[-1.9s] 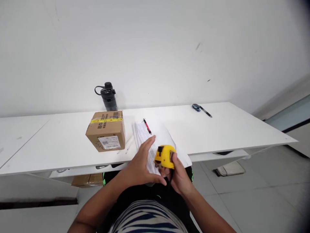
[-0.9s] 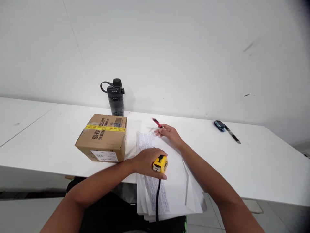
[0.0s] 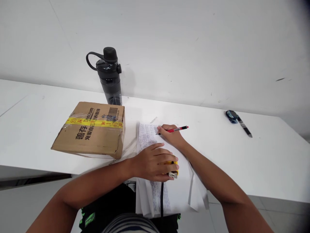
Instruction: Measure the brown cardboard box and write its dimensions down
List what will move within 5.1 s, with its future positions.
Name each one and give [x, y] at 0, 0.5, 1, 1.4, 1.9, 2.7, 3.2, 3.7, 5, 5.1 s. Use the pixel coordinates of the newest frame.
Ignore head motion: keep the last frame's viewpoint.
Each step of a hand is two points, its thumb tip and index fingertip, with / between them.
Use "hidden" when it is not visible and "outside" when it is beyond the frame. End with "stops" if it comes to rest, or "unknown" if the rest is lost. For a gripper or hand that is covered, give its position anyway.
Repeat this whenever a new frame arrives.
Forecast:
yellow tape measure: [173, 170] [173, 169] [172, 171] [166, 174] [163, 145] [164, 152] [157, 154] hidden [134, 129] [136, 128]
red and black pen: [174, 130] [175, 131] [176, 130] [176, 129] [177, 130] [168, 130] [171, 140] stops
left hand: [174, 180]/[179, 169] [174, 175]/[179, 168] [174, 178]/[179, 169] [174, 176]/[177, 167] [169, 162]/[172, 160] [172, 171]/[174, 166] [161, 163]/[162, 151] unknown
right hand: [158, 127]/[158, 135] [158, 126]/[158, 134] [159, 127]/[161, 135] [160, 126]/[162, 135] [161, 126]/[163, 134] [173, 124]/[170, 122] [173, 123]/[169, 114] unknown

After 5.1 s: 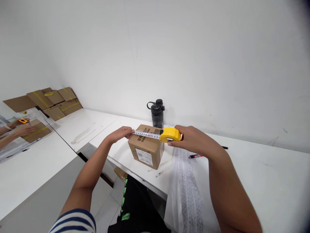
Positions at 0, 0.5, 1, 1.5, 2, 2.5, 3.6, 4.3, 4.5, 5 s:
yellow tape measure: [170, 135] [153, 150] [137, 152] [136, 152] [127, 168] [136, 153] [173, 122] [182, 124] [180, 124] [173, 122]
left hand: [135, 131]/[131, 136] [137, 119]/[136, 124] [155, 127]/[150, 130] [155, 126]/[152, 131] [157, 127]/[152, 131] [156, 127]/[153, 132] [175, 74]/[176, 85] [163, 146]/[163, 133] [143, 139]/[144, 125] [131, 144]/[134, 138]
right hand: [170, 143]/[177, 141] [147, 157]/[150, 139] [131, 162]/[134, 141] [129, 160]/[135, 140] [119, 176]/[128, 152] [130, 161]/[135, 143] [163, 127]/[189, 106] [173, 130]/[175, 117] [174, 125]/[176, 115] [166, 122]/[168, 117]

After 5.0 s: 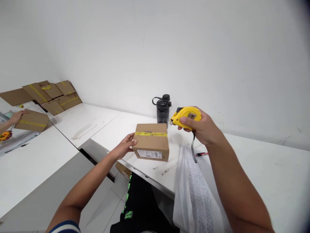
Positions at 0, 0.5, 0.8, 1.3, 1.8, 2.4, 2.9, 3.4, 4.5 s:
yellow tape measure: [186, 118] [175, 123] [179, 124] [205, 126] [216, 144] [189, 132] [152, 129] [157, 130] [171, 135]
brown cardboard box with yellow tape: [152, 142] [162, 148] stops
left hand: [137, 141]/[139, 134] [160, 119]/[160, 132] [162, 124]/[154, 132] [143, 125]/[139, 130] [150, 126]/[148, 127] [153, 120]/[156, 121] [151, 125]/[155, 126] [152, 127]/[157, 126] [153, 130]/[156, 126]
right hand: [179, 118]/[180, 112] [168, 129]/[172, 116] [171, 132]/[176, 117] [193, 134]/[198, 122] [204, 149]/[212, 137] [179, 138]/[187, 127] [146, 134]/[152, 125] [147, 136]/[154, 126] [163, 140]/[168, 130]

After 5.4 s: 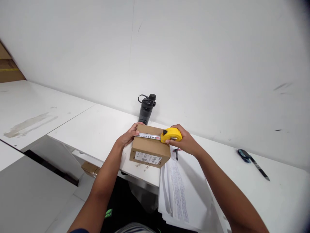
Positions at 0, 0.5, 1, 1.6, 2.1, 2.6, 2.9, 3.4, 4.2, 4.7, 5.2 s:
yellow tape measure: [171, 135] [183, 139] [184, 140] [184, 140] [183, 139] [182, 143] [182, 143] [181, 145] [182, 139] [152, 132] [153, 133]
right hand: [166, 141]/[169, 132] [178, 145]/[180, 135] [179, 145]/[182, 135] [179, 145]/[182, 135] [178, 144]/[181, 135] [176, 146]/[181, 138] [176, 147]/[181, 139] [175, 149]/[178, 140] [175, 145]/[180, 136] [148, 138]/[150, 128] [150, 140]/[153, 130]

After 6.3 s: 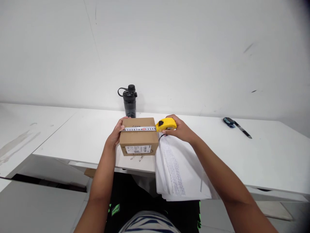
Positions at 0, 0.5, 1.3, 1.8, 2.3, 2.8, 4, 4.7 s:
yellow tape measure: [166, 125] [130, 126] [186, 165] [184, 149] [187, 150] [188, 151] stops
red and black pen: [175, 131] [175, 131] [170, 130] [184, 132] [182, 133] [184, 133] stops
left hand: [125, 126]/[127, 118] [116, 124]/[120, 117] [192, 177]/[186, 157] [191, 157]/[182, 144] [188, 156]/[186, 151] [184, 156]/[191, 152] [183, 156]/[195, 154] [188, 158]/[191, 157]
right hand: [164, 132]/[165, 122] [127, 134]/[129, 122] [175, 126]/[175, 122] [175, 125]/[171, 134] [170, 130]/[171, 136] [171, 130]/[172, 136] stops

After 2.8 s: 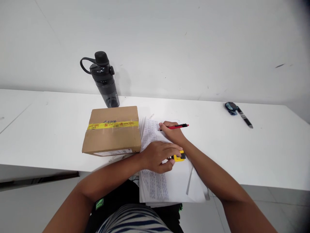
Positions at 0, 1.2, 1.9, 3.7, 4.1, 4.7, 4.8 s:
yellow tape measure: [178, 156] [180, 158] [179, 158] [182, 158] [179, 158] [167, 187] [169, 195]
red and black pen: [175, 127] [176, 127] [177, 126] hidden [261, 174] [234, 180] [232, 180]
left hand: [173, 162]/[182, 158] [171, 162]/[186, 160] [177, 166]/[181, 163] [180, 165]/[184, 161] [180, 165]/[182, 159] [187, 180]/[191, 172] [192, 187]/[196, 178]

